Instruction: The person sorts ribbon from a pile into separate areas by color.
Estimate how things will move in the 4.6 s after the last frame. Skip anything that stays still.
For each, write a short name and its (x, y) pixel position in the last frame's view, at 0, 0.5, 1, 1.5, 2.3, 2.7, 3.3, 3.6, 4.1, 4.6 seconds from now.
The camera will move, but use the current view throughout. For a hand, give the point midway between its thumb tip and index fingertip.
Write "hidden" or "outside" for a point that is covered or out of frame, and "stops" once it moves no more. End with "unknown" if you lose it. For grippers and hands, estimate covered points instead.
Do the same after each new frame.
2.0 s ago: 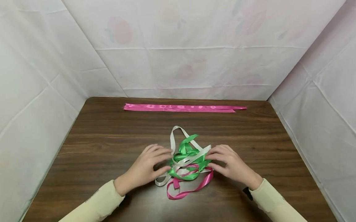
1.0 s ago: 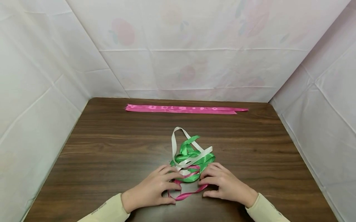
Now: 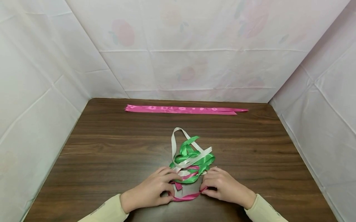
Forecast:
pink satin ribbon: (196, 195) (195, 194) (195, 185) (197, 177) (200, 164) (200, 155) (199, 151) (198, 148) (197, 142) (197, 139)
left hand: (168, 199) (167, 194) (164, 190) (163, 183) (156, 170) (149, 164) (146, 159) (142, 154) (136, 145) (134, 141)
right hand: (197, 193) (197, 190) (200, 185) (204, 179) (208, 166) (211, 157) (213, 152) (214, 150) (217, 146) (221, 141)

